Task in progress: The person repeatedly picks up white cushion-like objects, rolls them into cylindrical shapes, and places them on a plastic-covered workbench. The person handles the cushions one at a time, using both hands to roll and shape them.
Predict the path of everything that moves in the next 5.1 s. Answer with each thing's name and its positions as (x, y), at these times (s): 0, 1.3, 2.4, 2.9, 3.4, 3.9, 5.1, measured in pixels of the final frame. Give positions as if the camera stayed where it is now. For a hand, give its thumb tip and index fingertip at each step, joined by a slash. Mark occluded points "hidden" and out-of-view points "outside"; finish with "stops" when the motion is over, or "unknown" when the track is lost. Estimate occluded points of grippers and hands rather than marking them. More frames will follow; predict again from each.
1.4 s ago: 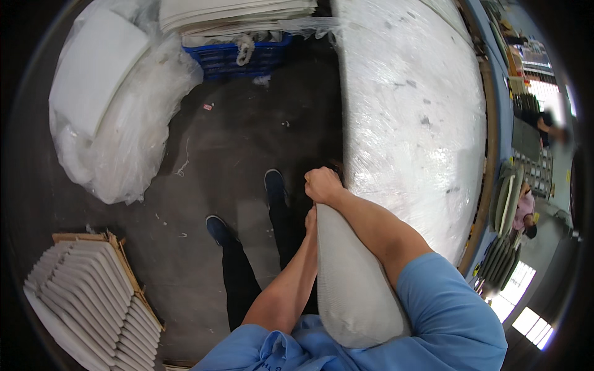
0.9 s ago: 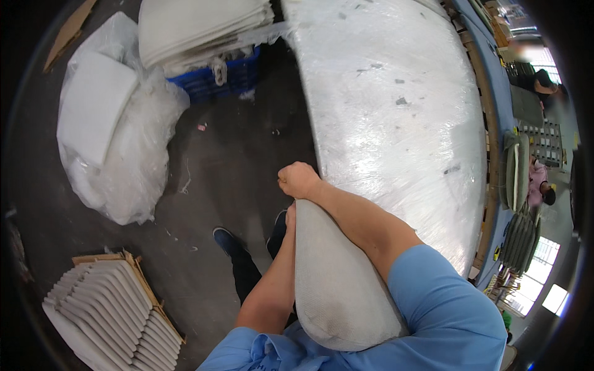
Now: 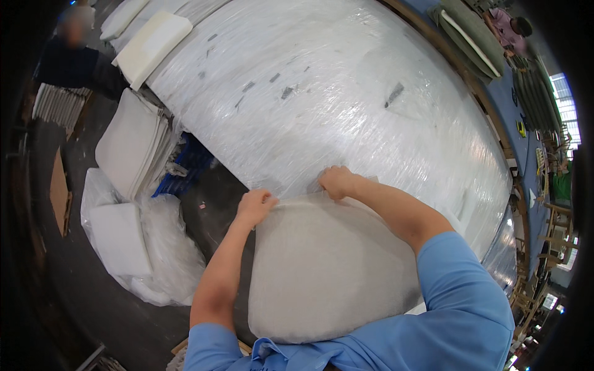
light grey fabric-covered cushion: (332, 269) (325, 263) (321, 264) (322, 259) (322, 258) (323, 253) (327, 242)
left hand: (273, 201)/(267, 195) (305, 181)/(298, 187) (283, 190)/(273, 193) (281, 180)/(271, 188) (283, 179)/(273, 186) (284, 174)/(278, 175) (228, 245)/(258, 225)
right hand: (328, 189)/(329, 188) (330, 176)/(334, 180) (359, 179)/(363, 178) (358, 169)/(360, 174) (362, 170)/(363, 174) (363, 174)/(365, 171) (390, 210)/(384, 208)

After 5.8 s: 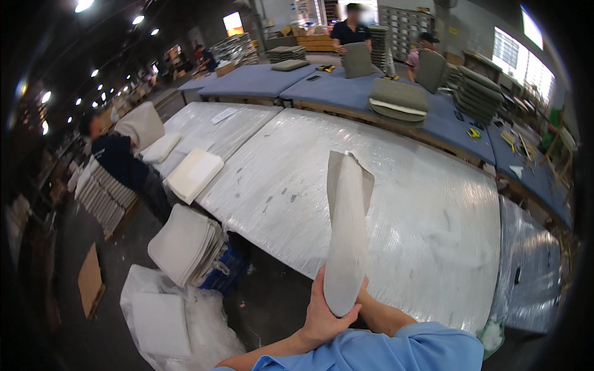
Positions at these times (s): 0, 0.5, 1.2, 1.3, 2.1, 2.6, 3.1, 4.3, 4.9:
light grey fabric-covered cushion: (348, 232) (363, 264) (358, 268) (356, 271) (355, 311) (343, 312) (345, 307) (343, 309) (360, 311)
left hand: (359, 306)/(323, 266) (368, 298)/(389, 270) (388, 288)/(395, 265) (390, 290)/(396, 269) (348, 268)/(346, 265) (343, 263)/(341, 264) (347, 261)/(343, 263) (363, 259)/(364, 261) (355, 258)/(354, 261)
right hand: (355, 258)/(343, 260) (336, 259)/(330, 260) (384, 254)/(385, 253) (370, 261)/(368, 257) (365, 259)/(367, 258) (355, 257)/(356, 265) (359, 254)/(358, 259) (374, 244)/(374, 250) (366, 253)/(367, 260)

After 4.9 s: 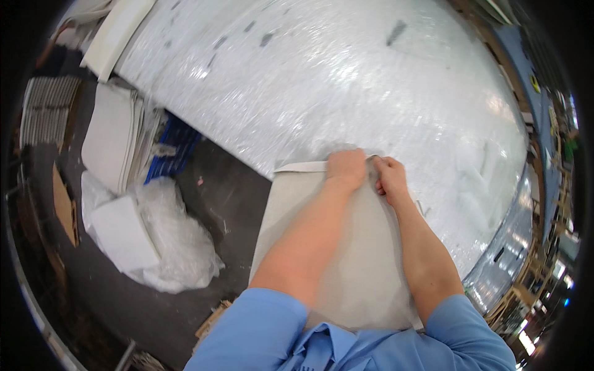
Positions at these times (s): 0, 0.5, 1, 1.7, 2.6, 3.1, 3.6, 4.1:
light grey fabric-covered cushion: (351, 250) (336, 246) (334, 244) (335, 245) (351, 241) (420, 257) (432, 263) (446, 274)
left hand: (359, 162)/(356, 162) (336, 165)/(328, 162) (320, 161)/(313, 160) (300, 156)/(298, 152) (262, 223)/(267, 210) (264, 235)/(278, 198) (454, 271)/(489, 256) (468, 256)/(481, 238)
right hand: (377, 158)/(375, 167) (389, 166)/(390, 173) (385, 160)/(387, 170) (400, 173)/(400, 173) (458, 260)/(451, 251) (485, 256)/(483, 234) (457, 261)/(480, 230) (477, 262)/(484, 239)

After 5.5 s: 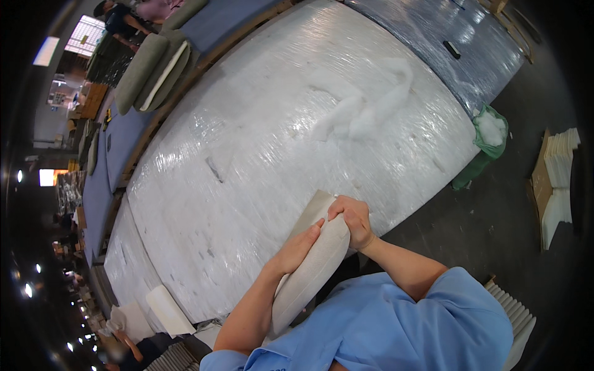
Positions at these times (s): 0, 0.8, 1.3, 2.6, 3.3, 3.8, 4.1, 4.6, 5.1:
light grey fabric-covered cushion: (311, 264) (326, 242) (320, 239) (309, 261) (306, 240) (318, 243) (319, 243) (320, 261) (301, 256)
left hand: (317, 226)/(324, 223) (322, 270)/(312, 220) (313, 242)/(308, 224) (306, 228)/(307, 232) (310, 244)/(294, 224) (326, 249)/(314, 235) (338, 246)/(329, 234) (312, 230)/(324, 231) (307, 218)/(312, 224)
right hand: (346, 212)/(335, 218) (336, 250)/(325, 211) (314, 233)/(317, 223) (323, 195)/(322, 207) (307, 244)/(305, 213) (323, 220)/(328, 227) (333, 216)/(336, 227) (339, 202)/(334, 218) (322, 190)/(320, 199)

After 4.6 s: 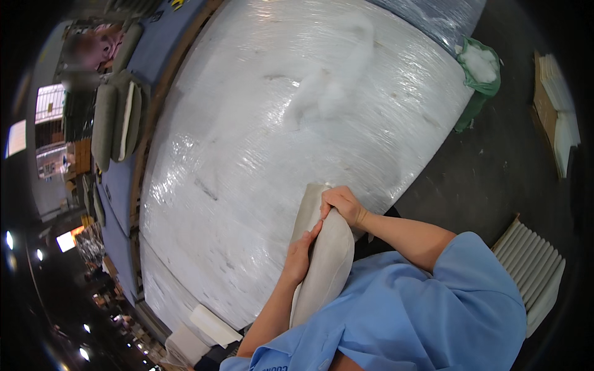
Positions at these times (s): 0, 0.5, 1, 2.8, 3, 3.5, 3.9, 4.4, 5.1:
light grey fabric-covered cushion: (323, 260) (306, 255) (298, 246) (323, 244) (324, 243) (298, 268) (274, 303) (288, 299) (294, 288)
left hand: (307, 231)/(321, 225) (302, 216)/(310, 218) (303, 251)/(281, 227) (334, 263)/(309, 231) (331, 256)/(313, 230) (276, 242)/(286, 231) (302, 275)/(271, 261) (294, 278)/(275, 272) (275, 330)/(269, 314)
right hand: (327, 196)/(326, 213) (309, 183)/(311, 192) (308, 239)/(293, 216) (333, 214)/(323, 212) (331, 242)/(316, 229) (304, 209)/(306, 215) (295, 260)/(280, 240) (292, 213)/(304, 217) (292, 192)/(301, 198)

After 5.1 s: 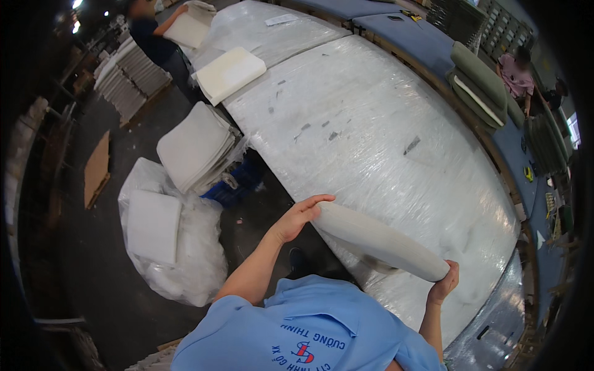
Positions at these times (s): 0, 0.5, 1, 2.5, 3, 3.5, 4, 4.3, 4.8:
light grey fabric-covered cushion: (379, 243) (357, 247) (348, 247) (357, 236) (332, 231) (348, 225) (355, 181) (339, 189) (334, 190)
left hand: (322, 206)/(333, 198) (317, 244)/(341, 216) (330, 238)/(340, 217) (316, 219)/(321, 222) (300, 230)/(301, 230) (311, 218)/(312, 216) (317, 97)/(338, 101) (324, 103)/(344, 121) (329, 108)/(350, 124)
right hand: (456, 263)/(443, 263) (326, 247)/(338, 218) (327, 230)/(335, 212) (385, 264)/(398, 226) (358, 253)/(364, 209) (379, 227)/(387, 195) (371, 251)/(413, 235) (318, 261)/(347, 235) (361, 148)/(363, 122)

